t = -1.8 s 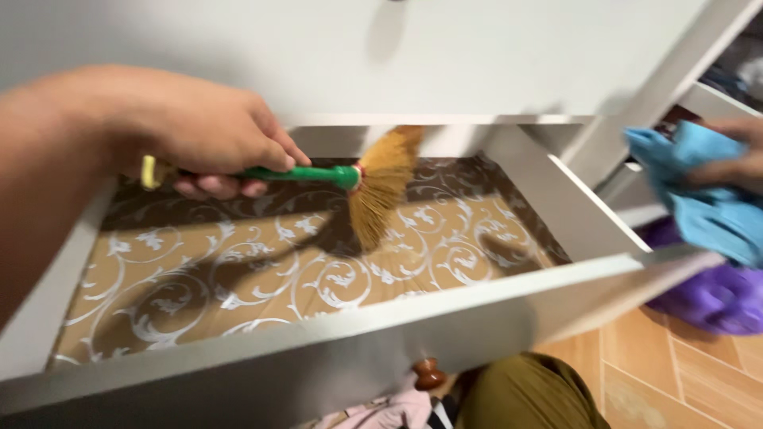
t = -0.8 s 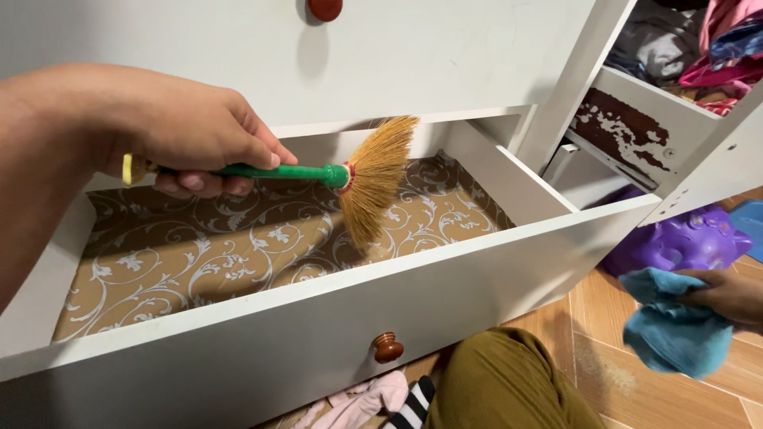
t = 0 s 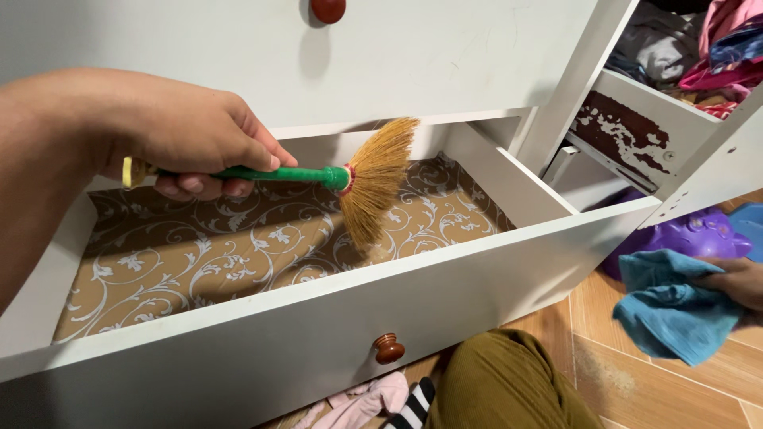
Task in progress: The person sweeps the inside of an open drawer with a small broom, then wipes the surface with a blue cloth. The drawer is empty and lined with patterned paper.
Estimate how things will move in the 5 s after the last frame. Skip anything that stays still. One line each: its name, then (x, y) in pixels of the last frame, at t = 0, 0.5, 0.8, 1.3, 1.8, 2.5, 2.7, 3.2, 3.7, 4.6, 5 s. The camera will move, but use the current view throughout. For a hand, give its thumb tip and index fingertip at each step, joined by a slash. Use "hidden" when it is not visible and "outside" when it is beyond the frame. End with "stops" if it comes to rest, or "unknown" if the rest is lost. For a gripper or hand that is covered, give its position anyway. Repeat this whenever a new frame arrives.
small straw broom with green handle: (330, 178) (310, 173) (277, 182) (251, 210) (226, 184) (226, 189) (233, 189) (346, 136) (589, 125) (542, 122) (486, 119)
blue cloth: (674, 305) (683, 182) (510, 142) (417, 252) (377, 220) (364, 260) (368, 263) (475, 166) (724, 229) (666, 353) (662, 329)
left hand: (273, 165)/(277, 173) (251, 159)/(259, 169) (223, 166)/(227, 178) (206, 199)/(220, 214) (180, 177)/(173, 197) (184, 180)/(191, 198) (188, 181)/(202, 199) (290, 118)/(300, 138) (546, 86)/(530, 113) (483, 100)/(498, 122) (434, 101)/(436, 121)
right hand: (689, 279)/(678, 268) (679, 161)/(660, 155) (522, 102)/(505, 106) (414, 257)/(405, 232) (366, 217)/(373, 208) (353, 255)/(324, 236) (354, 259)/(326, 241) (470, 158)/(453, 139) (723, 231)/(695, 182) (680, 341)/(645, 287) (675, 290)/(676, 301)

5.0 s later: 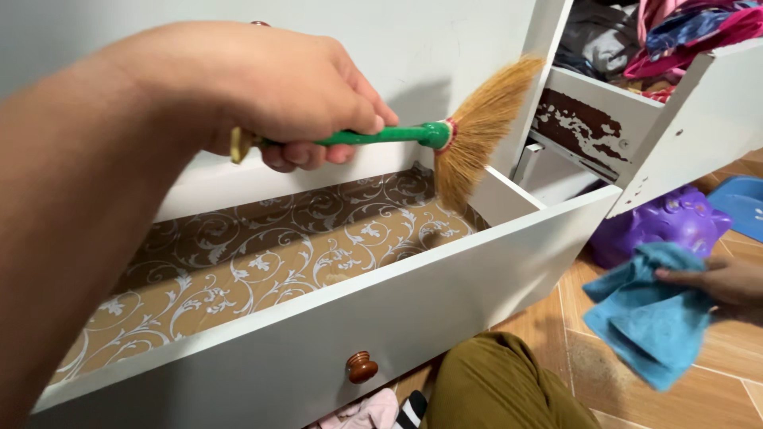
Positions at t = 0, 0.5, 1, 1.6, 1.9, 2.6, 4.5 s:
small straw broom with green handle: (429, 135) (325, 157) (260, 266) (274, 216) (271, 261) (186, 231) (309, 191)
blue cloth: (651, 313) (649, 232) (525, 143) (511, 135) (467, 151) (346, 268) hidden
left hand: (373, 123)/(381, 141) (265, 159)/(290, 170) (207, 269)/(233, 275) (189, 232)/(206, 233) (222, 263)/(236, 269) (120, 239)/(139, 246) (263, 188)/(254, 212)
right hand: (657, 273)/(661, 283) (659, 180)/(656, 182) (519, 100)/(515, 94) (508, 86)/(508, 77) (464, 113)/(459, 112) (333, 257)/(313, 227) unknown

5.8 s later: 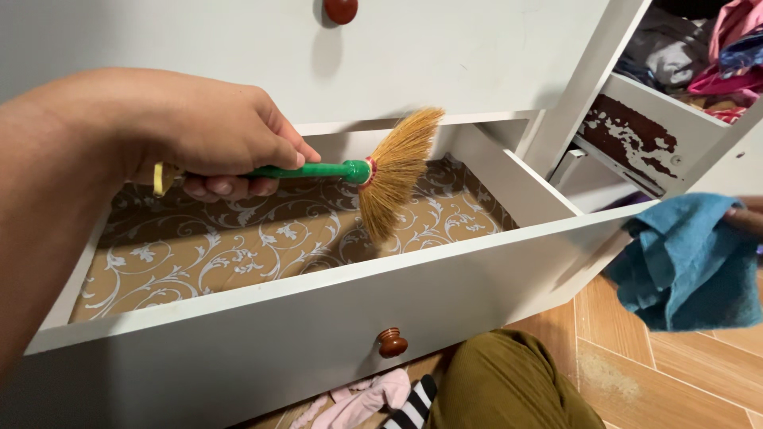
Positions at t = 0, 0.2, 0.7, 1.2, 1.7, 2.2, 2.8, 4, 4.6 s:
small straw broom with green handle: (349, 170) (336, 168) (269, 181) (252, 212) (244, 200) (247, 199) (305, 159) (615, 165) (582, 163)
blue cloth: (689, 262) (630, 241) (453, 178) (397, 245) (361, 248) (372, 259) (445, 180) (723, 276) (727, 265)
left hand: (302, 162)/(286, 184) (284, 161)/(285, 179) (217, 176)/(232, 186) (217, 207)/(227, 231) (205, 193)/(219, 210) (204, 195)/(215, 218) (257, 151)/(278, 165) (576, 157)/(572, 175) (539, 150)/(537, 169)

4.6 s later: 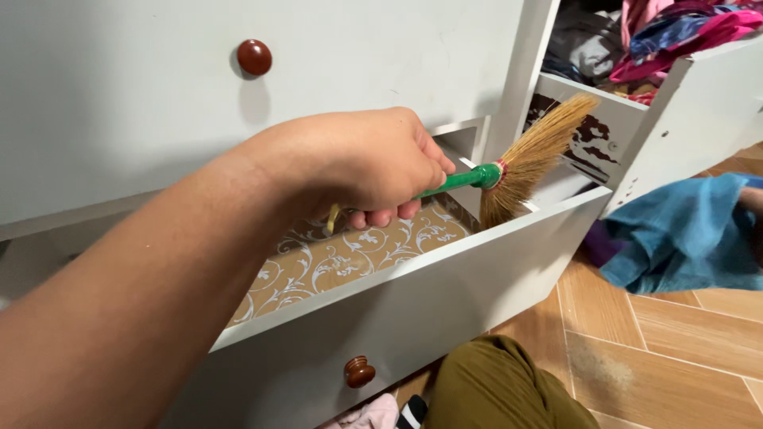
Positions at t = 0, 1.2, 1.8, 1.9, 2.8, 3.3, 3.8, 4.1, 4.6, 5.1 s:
small straw broom with green handle: (482, 176) (275, 210) (297, 258) (279, 262) (264, 248) (250, 268) (266, 220) (287, 280) (293, 224) (281, 235)
blue cloth: (682, 236) (456, 239) (453, 238) (449, 236) (419, 225) (446, 216) (440, 226) (444, 227) (444, 225) (442, 220)
left hand: (438, 172)/(448, 188) (241, 227)/(248, 228) (258, 261)/(264, 264) (233, 267)/(243, 267) (227, 266)/(246, 278) (210, 288)/(208, 303) (204, 251)/(224, 257) (211, 276)/(237, 282) (217, 225)/(246, 232) (226, 231)/(245, 242)
right hand: (690, 213)/(685, 221) (435, 247)/(437, 227) (436, 238)/(436, 218) (435, 237)/(434, 215) (416, 201)/(417, 192) (440, 184)/(443, 174) (433, 199)/(434, 185) (428, 203)/(430, 190) (431, 200)/(434, 186) (436, 194)/(435, 181)

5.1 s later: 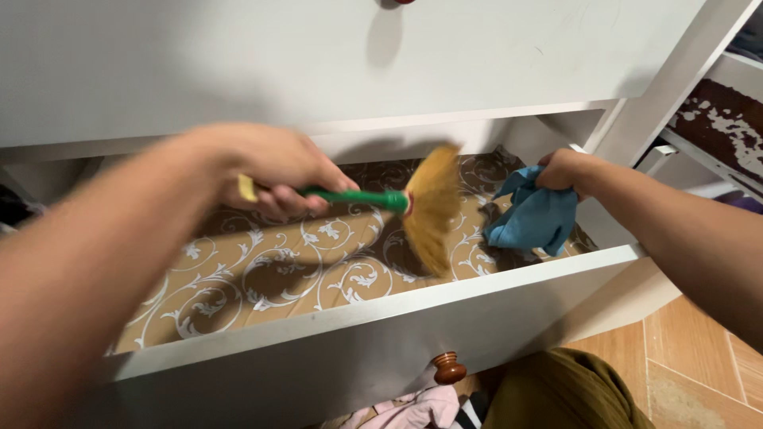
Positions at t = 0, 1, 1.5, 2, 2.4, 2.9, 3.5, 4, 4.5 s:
small straw broom with green handle: (391, 200) (306, 155) (304, 156) (303, 153) (309, 159) (318, 173) stops
blue cloth: (534, 214) (457, 216) (403, 311) (331, 303) (402, 237) (468, 199) (473, 198) (457, 221) (464, 251)
left hand: (337, 183)/(350, 199) (279, 153)/(280, 176) (275, 155)/(263, 185) (278, 158)/(266, 184) (280, 160)/(286, 177) (286, 170)/(288, 196) (285, 175)/(295, 193) stops
right hand: (537, 184)/(536, 169) (464, 209)/(456, 193) (424, 311)/(386, 317) (390, 311)/(338, 298) (428, 237)/(392, 227) (476, 205)/(460, 182) (477, 204)/(464, 178) (463, 214)/(459, 195) (464, 245)/(461, 246)

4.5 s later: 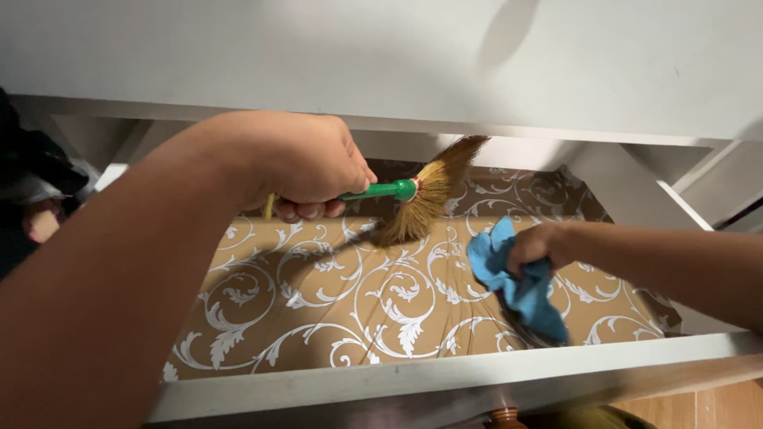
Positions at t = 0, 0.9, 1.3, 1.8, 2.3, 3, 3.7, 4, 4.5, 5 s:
small straw broom with green handle: (402, 189) (397, 187) (397, 189) (391, 191) (414, 191) outside outside outside outside (455, 202)
blue cloth: (515, 280) (470, 266) (470, 277) (474, 290) (517, 278) outside outside outside outside (592, 249)
left hand: (362, 181)/(365, 199) (361, 176)/(362, 193) (361, 181)/(364, 198) (355, 185)/(342, 210) (373, 183)/(380, 199) outside outside outside (741, 192)/(699, 214) (393, 219)/(399, 229)
right hand: (516, 274)/(512, 273) (465, 266)/(438, 218) (458, 279)/(441, 246) (461, 289)/(436, 263) (502, 286)/(481, 260) outside outside outside outside (586, 237)/(570, 206)

